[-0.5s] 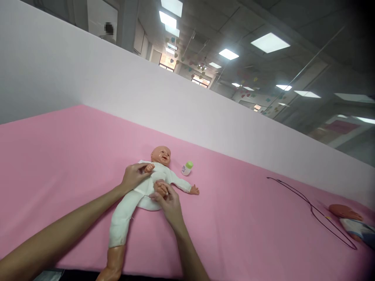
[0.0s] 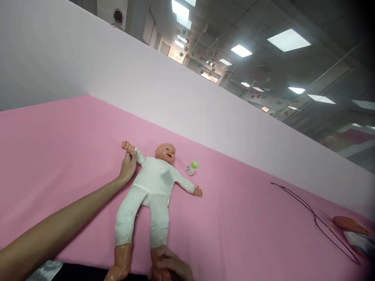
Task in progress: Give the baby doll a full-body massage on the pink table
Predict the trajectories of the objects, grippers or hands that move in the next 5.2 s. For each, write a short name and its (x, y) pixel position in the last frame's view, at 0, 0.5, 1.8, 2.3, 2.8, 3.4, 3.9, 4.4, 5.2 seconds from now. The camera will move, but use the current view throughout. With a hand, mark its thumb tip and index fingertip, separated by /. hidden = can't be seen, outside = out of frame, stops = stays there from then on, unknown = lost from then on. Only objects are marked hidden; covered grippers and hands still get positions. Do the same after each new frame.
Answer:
left hand: (137, 151)/(138, 154) (155, 171)/(155, 168) (136, 151)/(134, 157) (153, 168)/(150, 168) (150, 163)/(146, 165) (138, 151)/(135, 160) (156, 176)/(154, 176) (142, 155)/(137, 161) (136, 151)/(131, 161)
right hand: outside/(161, 264) (166, 185)/(165, 177) outside/(157, 268) (168, 208)/(166, 197) (181, 226)/(172, 210) outside/(173, 256) (172, 191)/(171, 184) outside/(166, 247) unknown

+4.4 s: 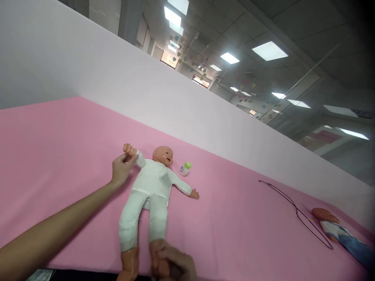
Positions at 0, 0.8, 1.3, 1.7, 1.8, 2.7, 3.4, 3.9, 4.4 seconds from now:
left hand: (137, 157)/(133, 163) (131, 153)/(127, 163) (152, 176)/(150, 176) (141, 160)/(139, 163) (147, 167)/(145, 167) (152, 180)/(153, 180) (128, 152)/(126, 157) (126, 156)/(113, 145) (125, 155)/(121, 151)

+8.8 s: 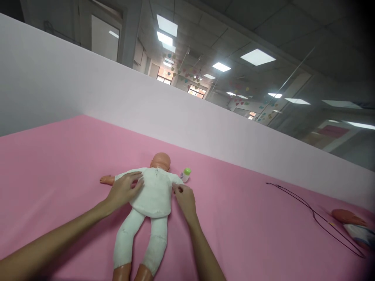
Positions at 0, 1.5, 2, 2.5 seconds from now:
right hand: (171, 182)/(171, 189) (184, 173)/(184, 165) unknown

